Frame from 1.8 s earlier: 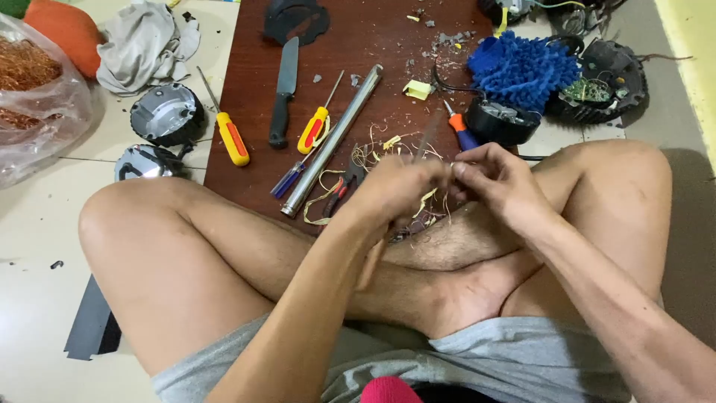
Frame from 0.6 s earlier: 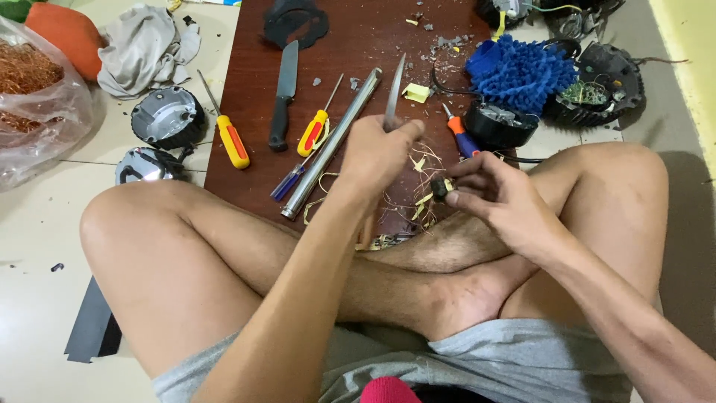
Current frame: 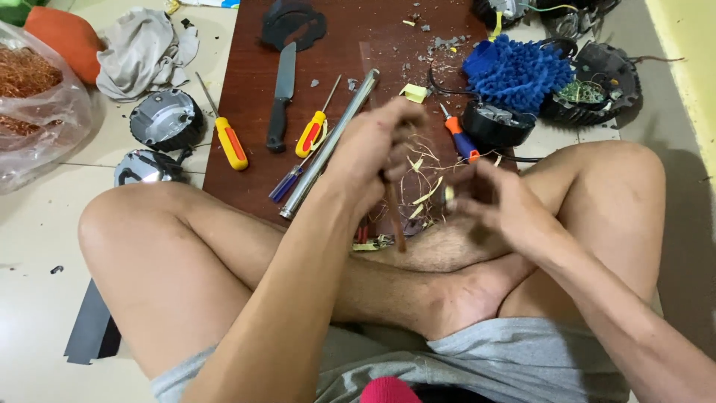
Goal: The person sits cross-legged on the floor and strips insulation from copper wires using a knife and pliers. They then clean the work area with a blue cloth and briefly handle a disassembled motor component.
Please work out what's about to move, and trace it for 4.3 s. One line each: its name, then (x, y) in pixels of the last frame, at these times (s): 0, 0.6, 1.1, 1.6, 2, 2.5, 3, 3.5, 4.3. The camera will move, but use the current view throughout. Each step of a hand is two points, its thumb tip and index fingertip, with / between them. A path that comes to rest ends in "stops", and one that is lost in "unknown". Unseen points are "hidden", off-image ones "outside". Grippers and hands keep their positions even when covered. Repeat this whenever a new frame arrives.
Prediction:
small wooden-handled knife: (385, 157) (338, 178) (421, 179) (394, 201) (367, 177) (378, 156) (359, 166) (316, 149) (282, 169)
small black coil bobbin with yellow tape: (456, 196) (485, 151) (468, 162) (451, 177) (468, 154) (460, 198) (524, 143) (476, 173) (458, 183)
tangled thin copper wire: (421, 177) (421, 178) (433, 196) (431, 202) (420, 179) (421, 182) (427, 176) (413, 168) (429, 196)
left hand: (418, 110)/(420, 125) (378, 155)/(354, 150) (451, 176)/(448, 177) (444, 177)/(441, 185) (404, 163)/(398, 169) (430, 126)/(421, 131) (396, 157)/(385, 167) (358, 139)/(324, 125) (439, 176)/(442, 172)
right hand: (444, 213)/(447, 185) (505, 147)/(507, 152) (478, 153)/(479, 156) (450, 178)/(452, 169) (468, 159)/(473, 135) (453, 220)/(451, 193) (528, 151)/(539, 137) (479, 175)/(478, 158) (467, 188)/(464, 170)

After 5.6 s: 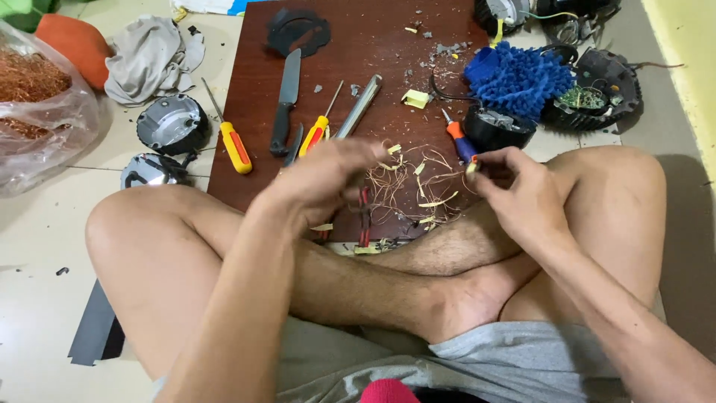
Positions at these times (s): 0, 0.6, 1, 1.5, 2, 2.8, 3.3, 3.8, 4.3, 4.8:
small black coil bobbin with yellow tape: (475, 168) (456, 179) (461, 190) (480, 182) (473, 183) (499, 147) (478, 145) (469, 175) (469, 183) (469, 185)
tangled thin copper wire: (418, 181) (433, 196) (435, 199) (425, 185) (418, 186) (420, 185) (432, 188) (417, 174) (414, 175) (409, 175)
left hand: (381, 147)/(384, 161) (428, 197)/(439, 157) (435, 168)/(446, 168) (414, 170)/(417, 170) (423, 180)/(433, 193) (363, 152)/(387, 160) (409, 173)/(378, 132) (464, 200)/(461, 195) (459, 202)/(459, 201) (457, 198)/(464, 199)
right hand: (471, 183)/(476, 161) (467, 175)/(463, 165) (463, 199)/(464, 177) (481, 187)/(455, 169) (445, 188)/(438, 175) (505, 148)/(506, 140) (502, 137)/(479, 132) (486, 152)/(471, 158) (481, 173)/(465, 194) (474, 170)/(475, 182)

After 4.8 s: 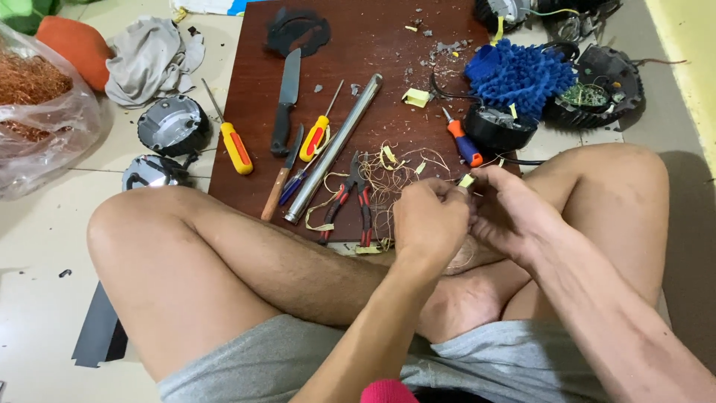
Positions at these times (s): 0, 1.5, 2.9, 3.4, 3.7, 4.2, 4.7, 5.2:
small black coil bobbin with yellow tape: (469, 182) (454, 189) (451, 201) (450, 191) (453, 178) (455, 183) (458, 178) (466, 179)
left hand: (457, 196)/(464, 197) (437, 190)/(436, 190) (455, 216)/(456, 195) (458, 201)/(447, 184) (468, 196)/(450, 168) (465, 202)/(459, 168) (461, 199)/(456, 160) (469, 200)/(461, 165)
right hand: (474, 167)/(475, 179) (464, 191)/(461, 191) (466, 209)/(476, 204) (471, 187)/(471, 187) (479, 181)/(477, 179) (470, 193)/(468, 190) (467, 186)/(470, 163) (473, 187)/(479, 165)

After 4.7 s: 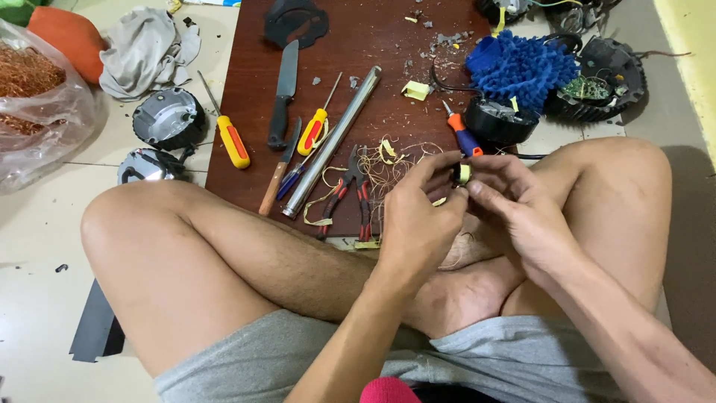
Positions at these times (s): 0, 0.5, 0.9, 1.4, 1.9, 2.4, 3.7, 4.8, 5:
small black coil bobbin with yellow tape: (461, 175) (469, 176) (475, 172) (474, 173) (466, 169) (450, 172) (471, 150) (491, 130) (487, 130)
tangled thin copper wire: (398, 166) (398, 166) (398, 166) (398, 166) (398, 166) (398, 166) (416, 173) (412, 165) (412, 165)
left hand: (464, 197)/(459, 156) (472, 197)/(464, 162) (472, 195)/(468, 177) (465, 197)/(467, 171) (470, 190)/(469, 163) (451, 191)/(448, 165) (324, 174)/(325, 174) (296, 174)/(300, 170) (293, 154)/(288, 146)
right hand: (470, 183)/(473, 159) (476, 184)/(482, 162) (497, 181)/(496, 161) (497, 186)/(507, 161) (494, 184)/(504, 161) (468, 196)/(452, 161) (481, 143)/(468, 132) (510, 122)/(495, 130) (505, 123)/(486, 129)

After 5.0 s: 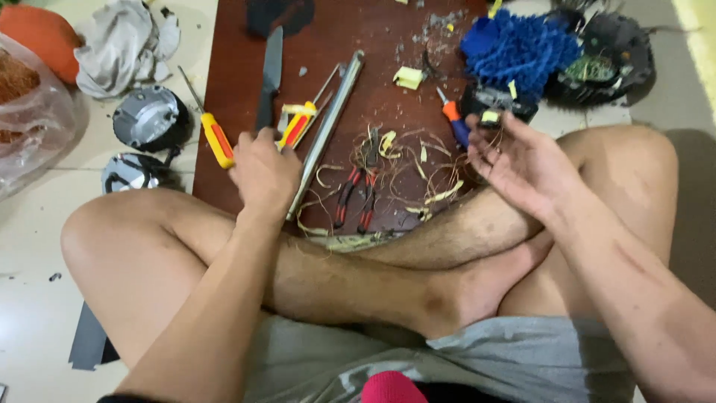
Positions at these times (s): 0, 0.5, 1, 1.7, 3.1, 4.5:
small wooden-handled knife: (268, 174) (268, 171) (406, 241) (424, 211) (419, 228) (404, 219)
small black coil bobbin with yellow tape: (490, 119) (482, 133) (471, 157) (470, 158) (482, 165) (479, 170)
left hand: (286, 150)/(280, 142) (278, 166)/(269, 168) (432, 199)/(431, 198) (445, 180)/(432, 186) (457, 187)/(462, 189) (453, 187)/(457, 186)
right hand: (510, 110)/(489, 117) (498, 120)/(477, 125) (485, 133)/(455, 136) (478, 139)/(455, 151) (490, 146)/(472, 158) (486, 149)/(469, 163)

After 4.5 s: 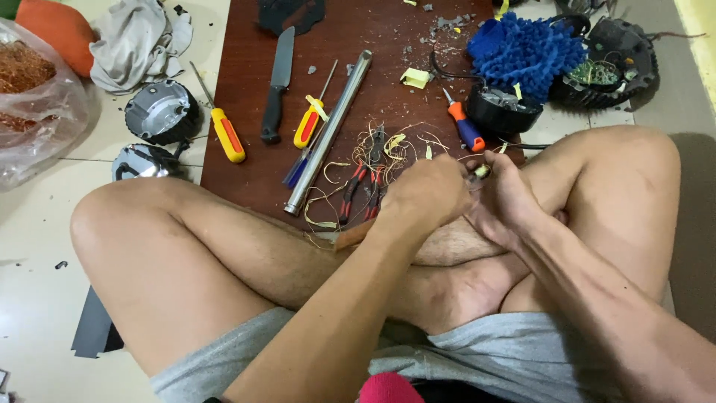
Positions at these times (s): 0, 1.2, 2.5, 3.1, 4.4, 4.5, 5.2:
small wooden-handled knife: (407, 210) (401, 206) (405, 207) (398, 210) (393, 216) (393, 214) (404, 218)
left hand: (456, 186)/(459, 186) (458, 186)/(463, 183) (455, 184)/(462, 179) (457, 193)/(465, 192) (444, 191)/(450, 192) (439, 198)/(443, 194) (442, 188)/(440, 195)
right hand: (489, 151)/(472, 164) (484, 150)/(466, 162) (483, 151)/(467, 166) (479, 156)/(462, 171) (473, 153)/(463, 170) (466, 156)/(458, 172) (464, 150)/(456, 166)

